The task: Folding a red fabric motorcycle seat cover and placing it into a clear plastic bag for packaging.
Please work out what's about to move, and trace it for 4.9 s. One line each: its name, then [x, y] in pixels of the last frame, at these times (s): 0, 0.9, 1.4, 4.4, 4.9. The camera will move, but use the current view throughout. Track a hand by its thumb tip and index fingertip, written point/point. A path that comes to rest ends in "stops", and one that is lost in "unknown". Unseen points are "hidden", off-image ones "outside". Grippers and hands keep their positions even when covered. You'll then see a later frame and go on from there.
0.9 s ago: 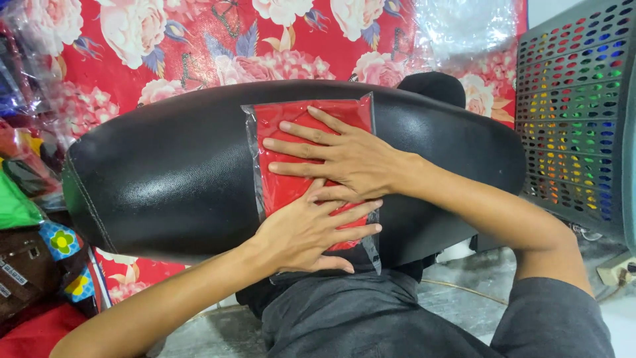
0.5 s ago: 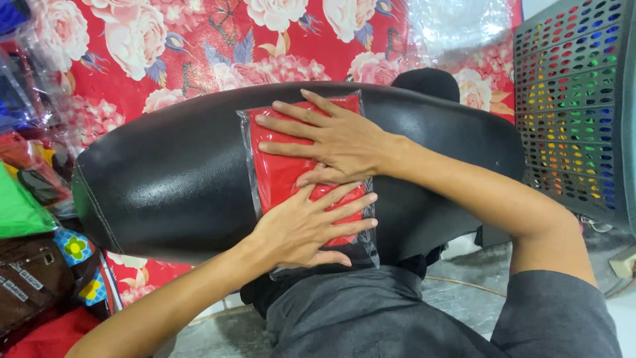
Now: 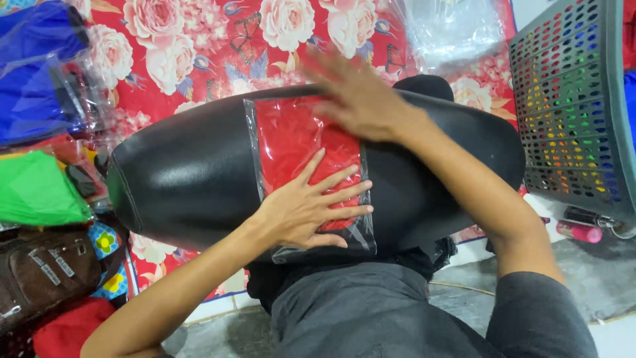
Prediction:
red seat cover in clear plastic bag: [309, 174] [324, 190] [325, 196] hidden outside
left hand: [346, 247]/[374, 208] [303, 240]/[292, 245] [320, 229]/[322, 219] outside outside
right hand: [318, 109]/[301, 66] [390, 61]/[377, 67] [389, 65]/[377, 73] unknown

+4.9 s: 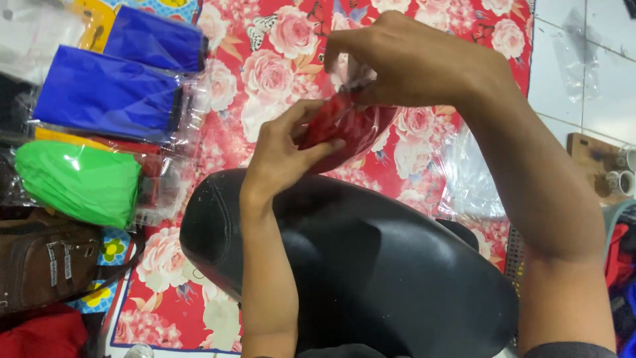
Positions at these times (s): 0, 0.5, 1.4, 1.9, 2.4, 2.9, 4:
red seat cover in clear plastic bag: [348, 124] [321, 84] outside [146, 14] [167, 41] [196, 63] [196, 63]
left hand: [343, 145]/[330, 107] [319, 84]/[305, 66] outside [119, 9]/[115, 1] [119, 26]/[134, 25] unknown

